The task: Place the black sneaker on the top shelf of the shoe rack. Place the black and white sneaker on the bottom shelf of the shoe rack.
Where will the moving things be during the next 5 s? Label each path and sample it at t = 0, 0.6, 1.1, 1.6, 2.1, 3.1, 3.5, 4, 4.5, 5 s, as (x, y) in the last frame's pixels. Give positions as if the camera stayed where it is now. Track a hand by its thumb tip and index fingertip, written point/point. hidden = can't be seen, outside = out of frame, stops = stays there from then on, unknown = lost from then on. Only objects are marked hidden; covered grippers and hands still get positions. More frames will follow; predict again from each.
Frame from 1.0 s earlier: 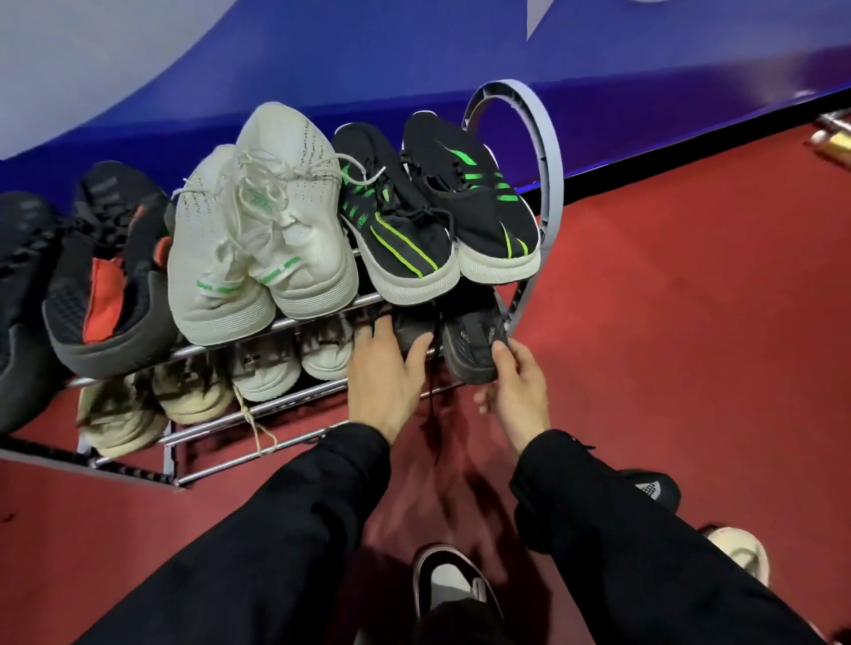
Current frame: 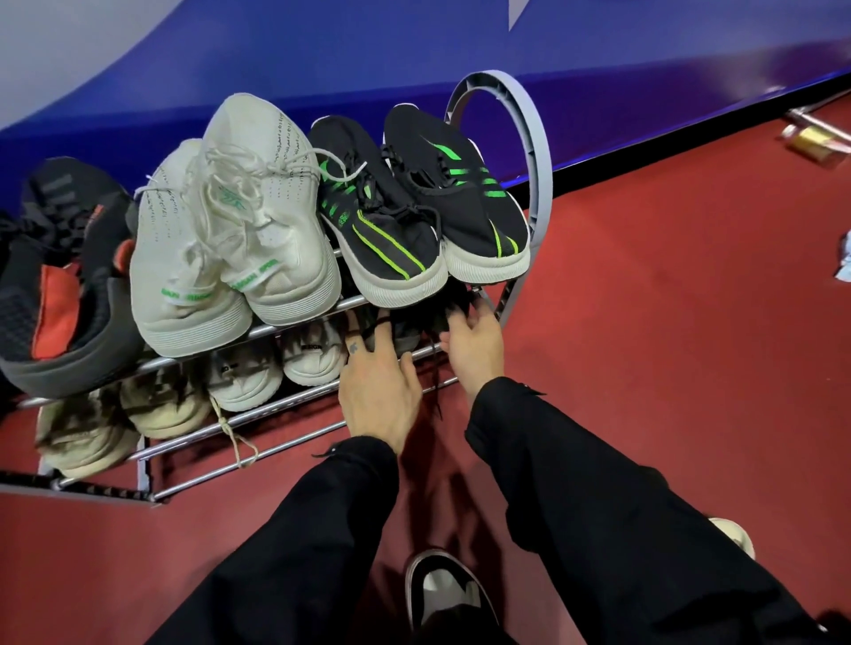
black sneaker: (406, 324) (398, 322) (392, 314) stops
black and white sneaker: (623, 498) (623, 498) (623, 498) (599, 511) (604, 534) (192, 591) (114, 592) (121, 623) (209, 512) (228, 451)
black and white sneaker: hidden hidden outside outside outside (291, 546) (184, 479) (136, 479) (114, 494) (157, 471)
left hand: (407, 358)/(383, 331) (414, 365)/(386, 326) (543, 490)/(541, 453) (572, 538)/(554, 512) (598, 560)/(580, 552) outside outside outside (194, 556)/(198, 551) (192, 513)/(168, 476)
right hand: (449, 300)/(451, 284) (468, 351)/(475, 324) (566, 502)/(557, 499) outside outside (326, 526)/(332, 518) (200, 454)/(220, 445) (182, 430)/(203, 426) (233, 509)/(242, 513) (239, 433)/(248, 438)

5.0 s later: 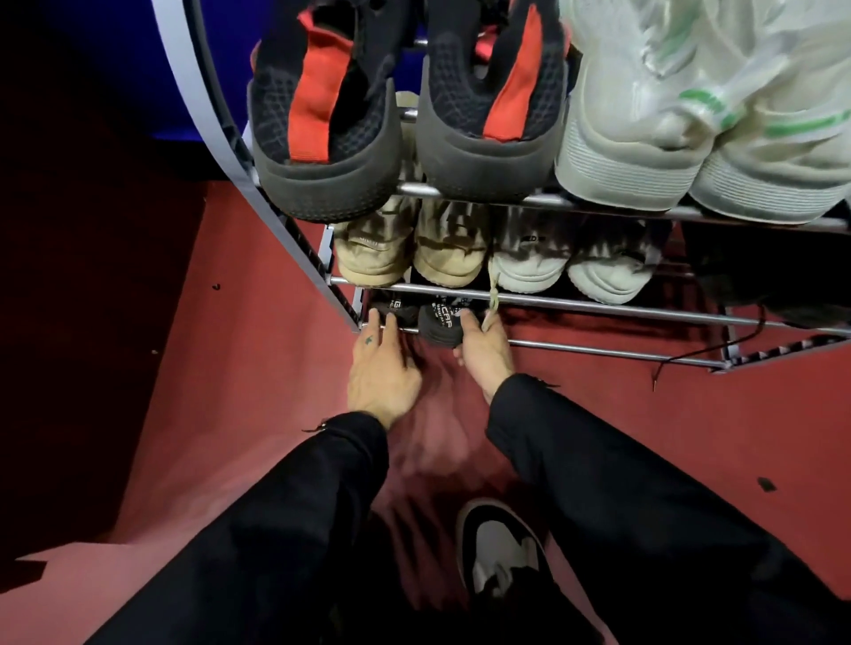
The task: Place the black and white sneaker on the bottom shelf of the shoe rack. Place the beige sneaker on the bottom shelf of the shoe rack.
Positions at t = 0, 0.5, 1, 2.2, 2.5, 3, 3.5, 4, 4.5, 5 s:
beige sneaker: hidden hidden hidden outside outside outside (811, 583) (583, 401) (545, 321) (530, 316)
beige sneaker: outside outside outside outside outside outside (806, 636) (641, 422) (594, 338) (565, 328)
left hand: (403, 361)/(387, 316) (410, 358)/(400, 300) (459, 382)/(454, 347) outside outside outside/(779, 615) (767, 590)/(744, 577) (574, 393)/(557, 389) (525, 305)/(520, 326) (529, 341)/(509, 334)
right hand: (462, 308)/(468, 318) (467, 313)/(460, 332) (502, 352)/(491, 354) outside outside outside outside (670, 460)/(647, 452) (636, 320)/(629, 331) (593, 318)/(590, 314)

